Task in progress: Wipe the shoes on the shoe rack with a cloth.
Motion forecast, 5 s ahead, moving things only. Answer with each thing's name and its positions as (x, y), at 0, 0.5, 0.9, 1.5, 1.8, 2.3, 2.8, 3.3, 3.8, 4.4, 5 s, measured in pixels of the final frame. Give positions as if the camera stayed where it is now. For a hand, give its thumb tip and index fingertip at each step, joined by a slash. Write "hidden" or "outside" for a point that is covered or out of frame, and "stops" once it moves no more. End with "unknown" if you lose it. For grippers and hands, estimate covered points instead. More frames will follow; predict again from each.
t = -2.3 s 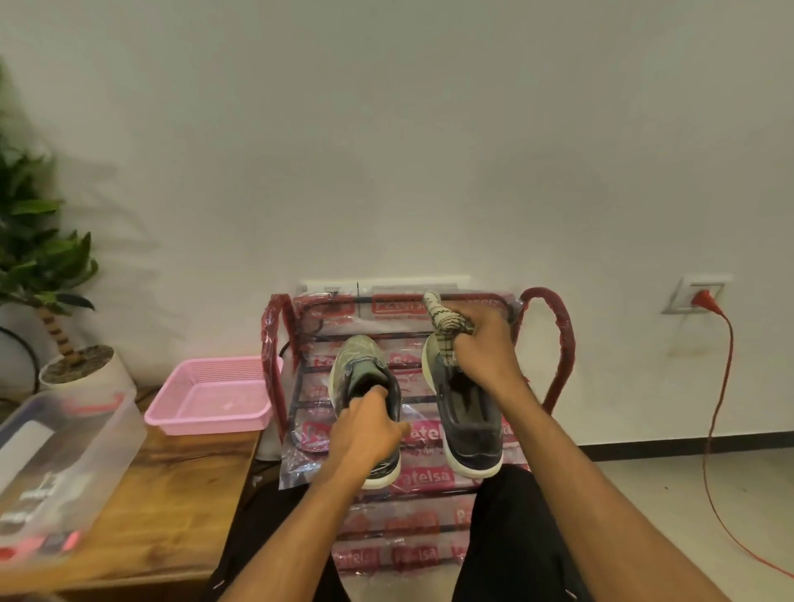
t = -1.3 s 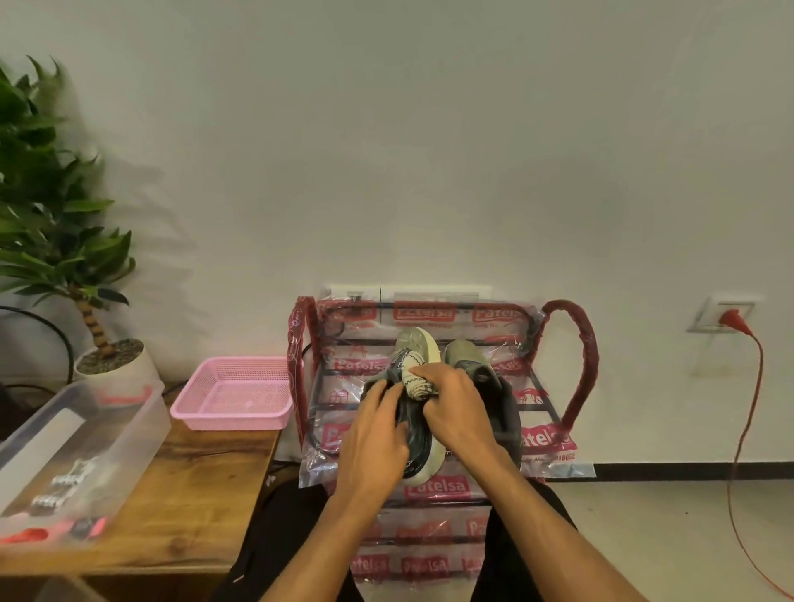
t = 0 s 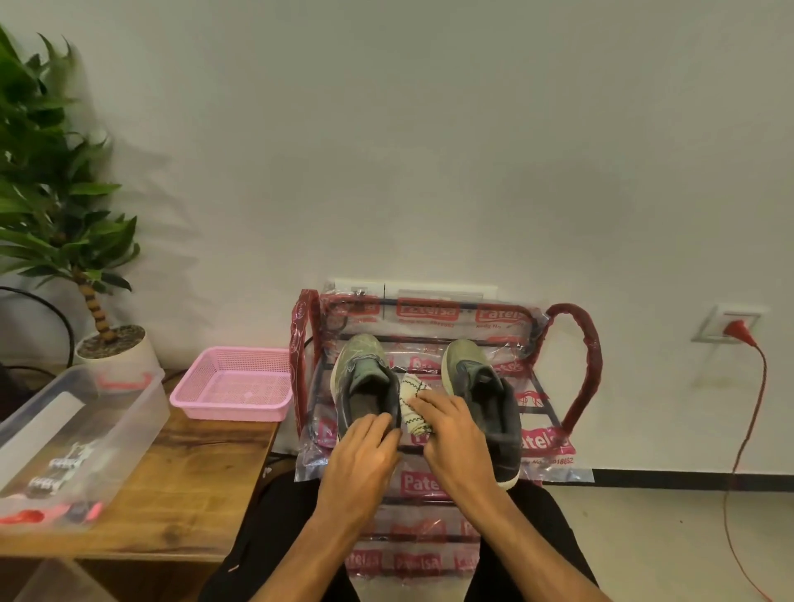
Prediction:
white checked cloth: (414, 402) (399, 388) (397, 390) (401, 401) (399, 398) (398, 396) (432, 367) (413, 386) (381, 417) (378, 419) (394, 415)
left hand: (398, 465)/(399, 437) (388, 461)/(401, 425) (388, 463)/(400, 436) (371, 467)/(381, 434) (380, 462)/(388, 443) (375, 458)/(385, 443) (377, 456)/(385, 446) (381, 458)/(389, 444) (366, 463)/(364, 441) (362, 455)/(367, 447) (366, 453)/(367, 445)
right hand: (434, 434)/(409, 398) (414, 433)/(392, 405) (407, 433)/(389, 407) (426, 450)/(393, 415) (416, 454)/(391, 418) (421, 447)/(392, 414) (449, 409)/(437, 388) (436, 442)/(412, 401) (400, 460)/(377, 427) (401, 454)/(369, 429) (412, 457)/(388, 431)

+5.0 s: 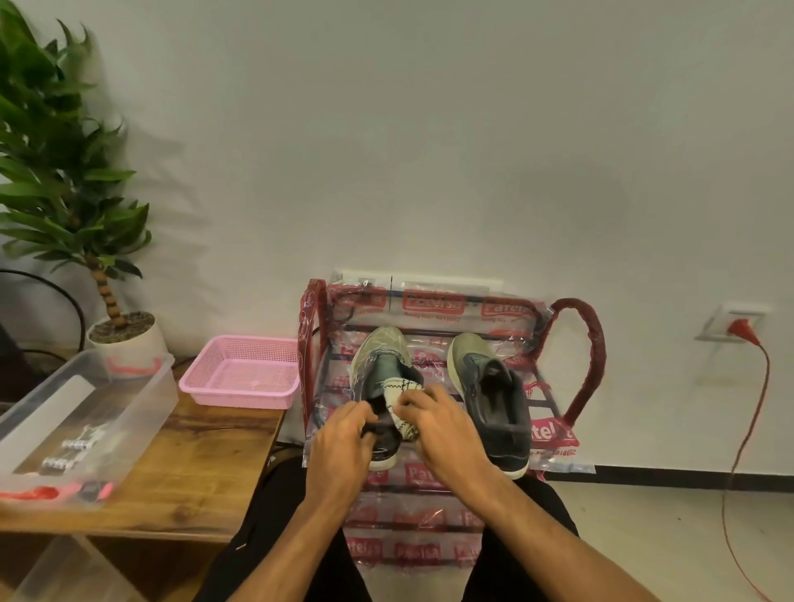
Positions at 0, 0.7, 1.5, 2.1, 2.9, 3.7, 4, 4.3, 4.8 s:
grey sneaker with white sole: (382, 386) (383, 387) (378, 398) (378, 389) (385, 398) (382, 398) (380, 403) (388, 388) (391, 383)
white checked cloth: (401, 402) (395, 404) (373, 355) (342, 377) (359, 363) (366, 367) (375, 361) (367, 391) (369, 405)
left hand: (373, 438)/(374, 430) (378, 435)/(379, 426) (389, 461)/(397, 420) (388, 446)/(393, 431) (375, 463)/(385, 427) (369, 458)/(391, 440) (351, 422)/(344, 394) (370, 431)/(372, 402) (362, 430)/(370, 412)
right hand: (418, 443)/(395, 417) (408, 418)/(385, 394) (404, 379)/(371, 361) (374, 411)/(348, 393) (390, 387)/(359, 370) (402, 392)/(369, 372) (419, 377)/(375, 352) (393, 400)/(365, 370) (398, 447)/(369, 421)

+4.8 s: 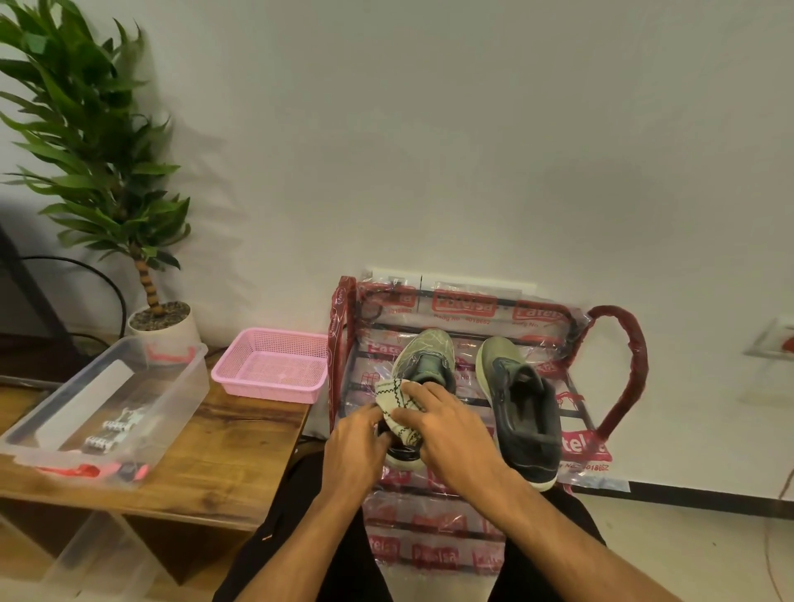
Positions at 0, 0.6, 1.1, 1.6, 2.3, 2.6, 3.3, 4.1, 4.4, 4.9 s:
grey sneaker with white sole: (419, 385) (424, 385) (425, 386) (406, 382) (406, 384) (405, 389) (398, 392) (400, 395) (395, 392) (394, 390)
white checked cloth: (397, 406) (435, 406) (477, 383) (457, 383) (430, 399) (436, 374) (418, 380) (408, 379) (405, 375) (401, 390)
left hand: (389, 430)/(397, 413) (422, 435)/(423, 392) (439, 414)/(435, 396) (397, 400)/(404, 379) (414, 406)/(409, 372) (404, 414)/(397, 381) (393, 418)/(376, 375) (394, 413)/(374, 374) (422, 431)/(397, 392) (423, 463)/(391, 447)
right hand: (425, 450)/(397, 422) (457, 458)/(432, 416) (494, 414)/(478, 366) (475, 419)/(459, 366) (448, 424)/(425, 390) (455, 409)/(436, 364) (436, 423)/(415, 381) (435, 424)/(405, 390) (431, 395)/(397, 368) (424, 436)/(401, 405)

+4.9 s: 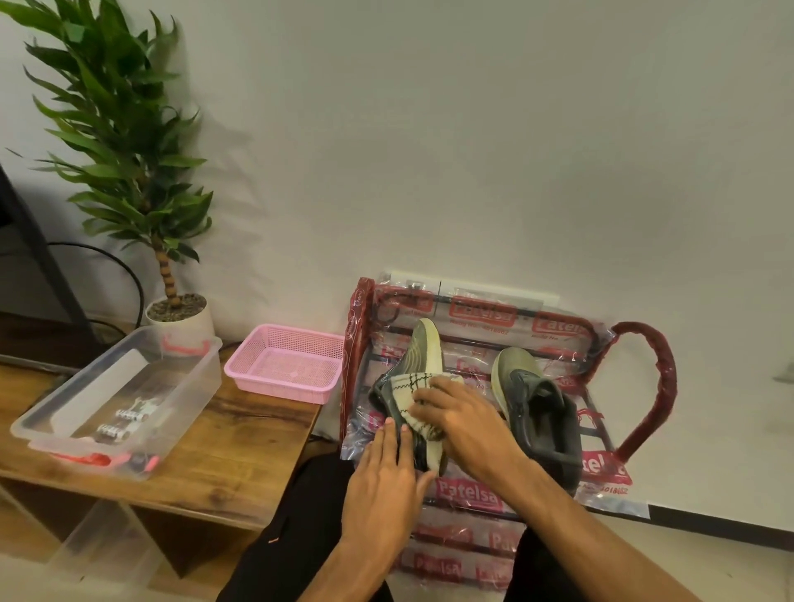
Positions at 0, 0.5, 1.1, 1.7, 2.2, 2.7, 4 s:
white checked cloth: (417, 398) (436, 392) (431, 400) (425, 378) (416, 379) (424, 399) (430, 392)
left hand: (437, 476)/(403, 456) (450, 536)/(441, 472) (448, 502)/(443, 445) (444, 499)/(435, 441) (436, 525)/(439, 457) (415, 522)/(426, 455) (412, 488)/(417, 438)
right hand: (439, 447)/(416, 413) (451, 424)/(430, 404) (454, 432)/(430, 417) (440, 399)/(417, 383) (440, 400)/(413, 391) (444, 438)/(419, 422) (438, 412)/(417, 388)

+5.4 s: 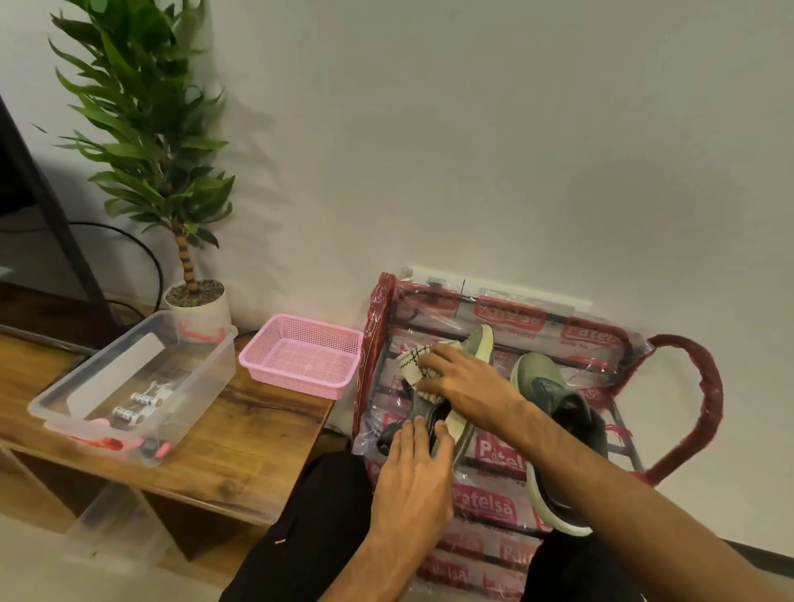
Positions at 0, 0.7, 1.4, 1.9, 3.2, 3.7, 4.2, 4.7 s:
grey sneaker with white sole: (440, 403) (437, 400) (439, 402) (441, 396) (442, 395) (451, 393) (452, 402) (468, 410)
white checked cloth: (421, 366) (434, 370) (431, 375) (455, 361) (472, 348) (479, 351) (471, 372) (467, 361)
left hand: (450, 467)/(441, 411) (440, 520)/(430, 456) (449, 482)/(437, 428) (455, 504)/(439, 451) (431, 511)/(446, 435) (448, 495)/(475, 411) (432, 495)/(475, 415) (449, 507)/(491, 434)
right hand: (434, 393)/(420, 382) (449, 405)/(435, 393) (442, 406)/(427, 400) (476, 401)/(452, 381) (485, 385)/(464, 357) (488, 384)/(469, 360) (486, 413)/(461, 379) (491, 398)/(465, 367)

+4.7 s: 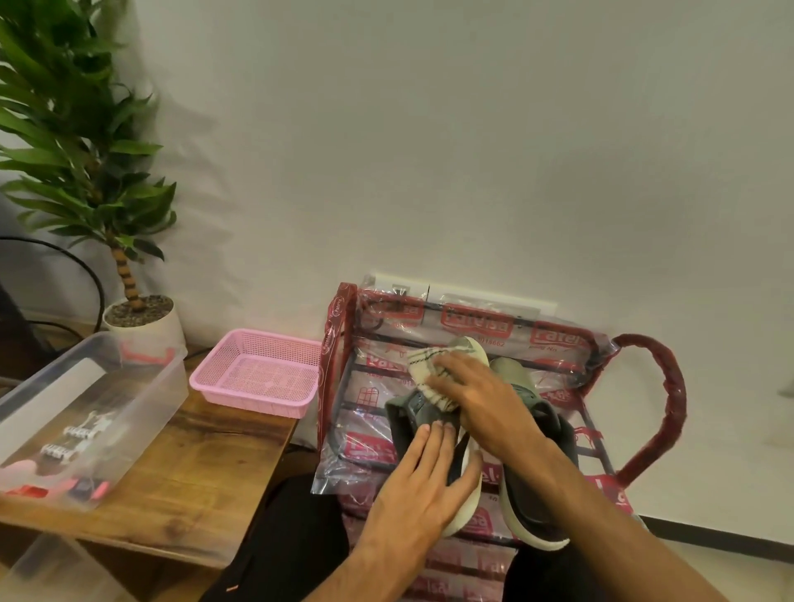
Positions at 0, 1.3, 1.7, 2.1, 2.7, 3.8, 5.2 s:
grey sneaker with white sole: (435, 425) (440, 422) (441, 422) (440, 420) (439, 420) (456, 429) (452, 425)
white checked cloth: (433, 372) (444, 364) (454, 367) (462, 362) (443, 383) (453, 406) (441, 396)
left hand: (418, 530)/(459, 450) (422, 509)/(469, 445) (429, 498)/(481, 434) (428, 494)/(478, 430) (426, 500)/(476, 431) (420, 533)/(474, 452) (411, 563)/(463, 467)
right hand: (459, 410)/(431, 379) (467, 416)/(446, 379) (474, 425)/(453, 387) (478, 427)/(463, 388) (459, 431)/(443, 404) (481, 422)/(452, 383) (472, 420)/(441, 380)

